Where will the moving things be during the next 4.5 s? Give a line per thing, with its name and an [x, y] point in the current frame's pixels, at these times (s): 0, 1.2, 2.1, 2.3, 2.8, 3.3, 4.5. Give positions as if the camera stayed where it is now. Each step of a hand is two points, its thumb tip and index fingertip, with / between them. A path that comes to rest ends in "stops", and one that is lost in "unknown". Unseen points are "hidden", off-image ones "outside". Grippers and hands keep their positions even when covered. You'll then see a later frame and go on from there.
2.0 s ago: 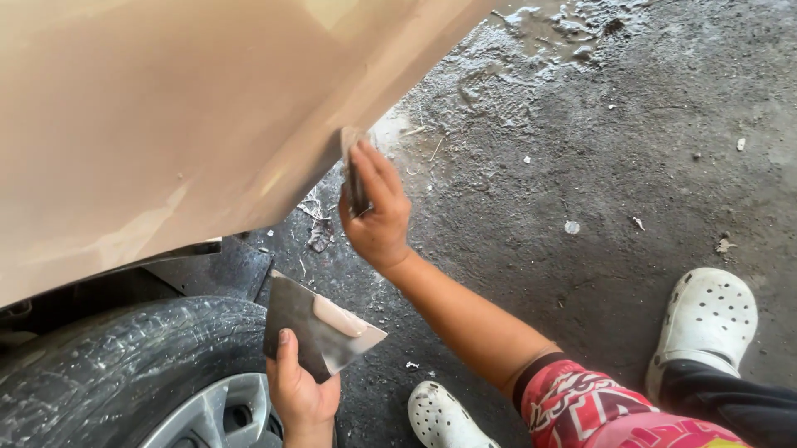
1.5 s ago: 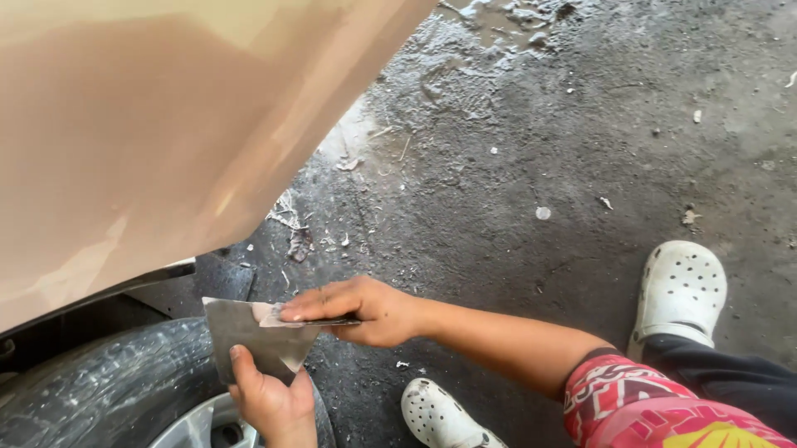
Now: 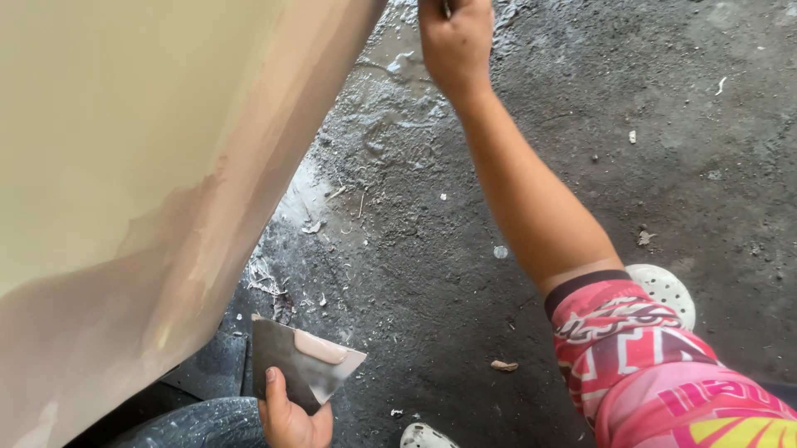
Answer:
large metal scraper with pink filler: [303, 360] [300, 414] [256, 404] [258, 391] [245, 399] [250, 399] [255, 391]
small metal putty spreader: hidden [298, 231] [336, 356] [311, 347] [392, 126] [369, 103] [397, 170]
left hand: [272, 372]/[271, 345] [265, 438]/[271, 403] [227, 441]/[223, 418] [237, 422]/[243, 400] [217, 428]/[211, 405] [220, 427]/[215, 401] [225, 417]/[217, 394]

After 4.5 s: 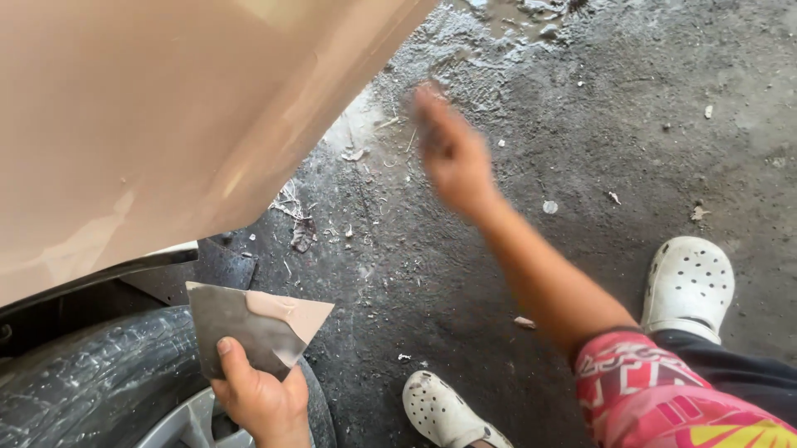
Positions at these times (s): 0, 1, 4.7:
large metal scraper with pink filler: [254, 326] [256, 333] [303, 303]
small metal putty spreader: [430, 122] [332, 131] hidden
left hand: [222, 345]/[216, 323] [222, 353]/[220, 327] [321, 325]/[281, 302]
right hand: [435, 148]/[412, 105] [340, 150]/[329, 89] unknown

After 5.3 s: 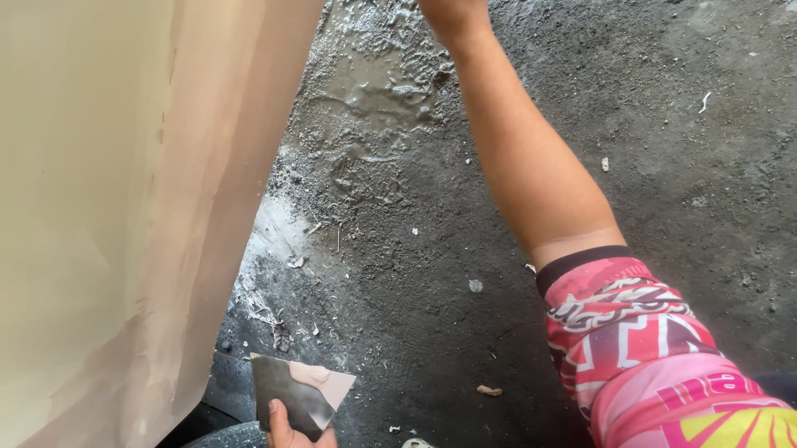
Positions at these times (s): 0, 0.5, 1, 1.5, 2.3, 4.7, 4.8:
large metal scraper with pink filler: [298, 393] [301, 391] [307, 391] [310, 388] [322, 325] stops
small metal putty spreader: hidden [407, 12] [371, 61] [346, 102] [318, 287] hidden hidden
left hand: [274, 403]/[278, 385] [271, 402]/[281, 377] [278, 401]/[283, 375] [284, 401]/[286, 373] [292, 331]/[296, 311] [304, 334]/[313, 311] [304, 334]/[312, 312]

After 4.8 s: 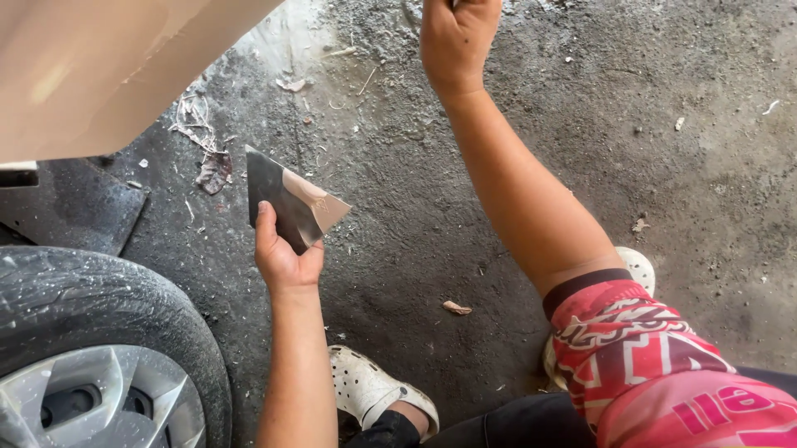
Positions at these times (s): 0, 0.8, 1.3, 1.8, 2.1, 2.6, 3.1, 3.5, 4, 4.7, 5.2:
large metal scraper with pink filler: [291, 200] [277, 211] [259, 223] [229, 249] [215, 252] [223, 219] [247, 219] [242, 227] [234, 245] [246, 221] [244, 217]
small metal putty spreader: hidden [345, 58] [296, 103] [208, 162] [174, 215] [313, 209] [370, 90] outside [235, 149] [345, 189] outside
left hand: [261, 205]/[276, 186] [245, 220]/[258, 198] [229, 235]/[240, 213] [200, 266]/[213, 244] [191, 266]/[202, 245] [195, 238]/[205, 210] [224, 233]/[230, 208] [217, 242]/[223, 219] [210, 259]/[218, 236] [218, 238]/[223, 214] [216, 231]/[220, 210]
right hand: outside/[443, 9] [336, 56]/[336, 15] [291, 102]/[284, 65] [216, 164]/[187, 139] [203, 220]/[145, 206] [344, 200]/[295, 198] outside outside [237, 160]/[213, 119] [362, 195]/[326, 190] outside

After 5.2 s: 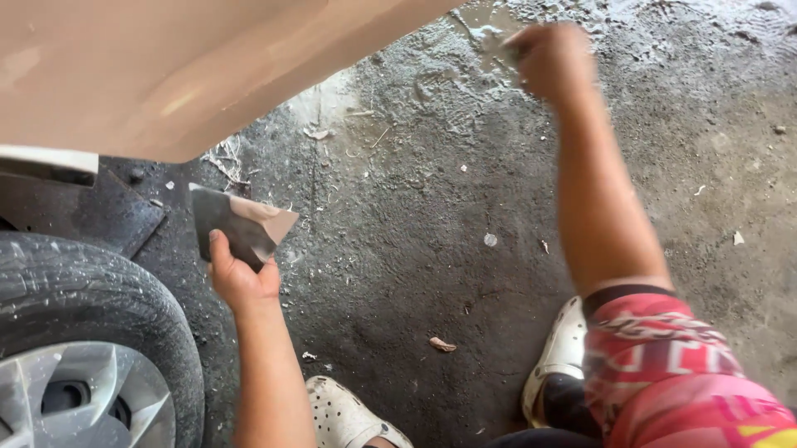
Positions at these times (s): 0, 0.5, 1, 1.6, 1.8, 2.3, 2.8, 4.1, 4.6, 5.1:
large metal scraper with pink filler: [239, 225] [248, 220] [251, 213] [246, 217] [250, 206] [227, 212] [216, 227] stops
small metal putty spreader: [516, 47] [504, 2] [313, 86] [258, 191] [313, 213] [340, 144] [238, 166] [230, 174] [242, 130] [270, 159]
left hand: [211, 233]/[217, 216] [221, 226]/[223, 212] [221, 223]/[226, 208] [216, 224]/[228, 211] [221, 212]/[233, 197] [202, 222]/[213, 207] [189, 237]/[200, 223] [186, 234]/[197, 220] stops
right hand: [524, 49]/[509, 47] outside [321, 99]/[316, 96] [277, 209]/[252, 204] [331, 224]/[305, 220] [363, 138]/[348, 125] [277, 142]/[237, 136] [264, 154]/[232, 139] [278, 113]/[243, 97] [306, 137]/[270, 123]

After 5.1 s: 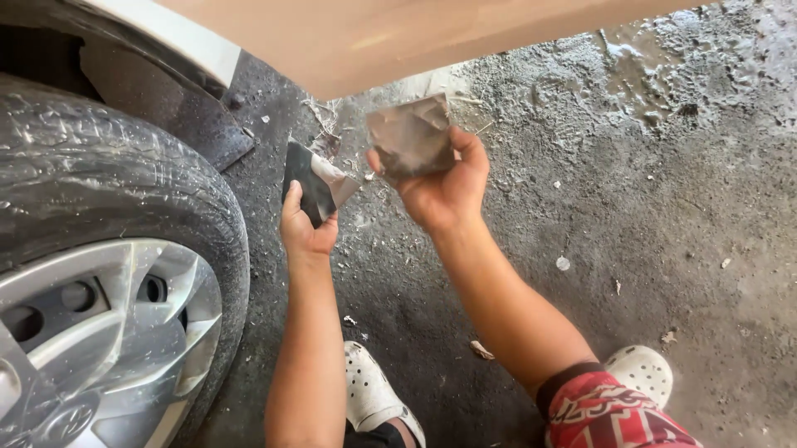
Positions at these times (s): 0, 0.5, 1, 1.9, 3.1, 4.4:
large metal scraper with pink filler: [315, 182] [319, 182] [322, 182] [327, 182] [329, 177] [424, 174]
small metal putty spreader: [411, 137] [427, 103] [436, 130] [463, 120] [502, 103] [493, 141]
left hand: [292, 181]/[302, 170] [295, 181]/[305, 172] [299, 180]/[310, 170] [305, 177]/[315, 168] [308, 174]/[318, 166] [408, 161]/[419, 159]
right hand: [455, 127]/[421, 105] [473, 96]/[439, 76] [482, 124]/[449, 102] [512, 113]/[475, 92] [545, 99]/[510, 80] [480, 189]/[461, 136]

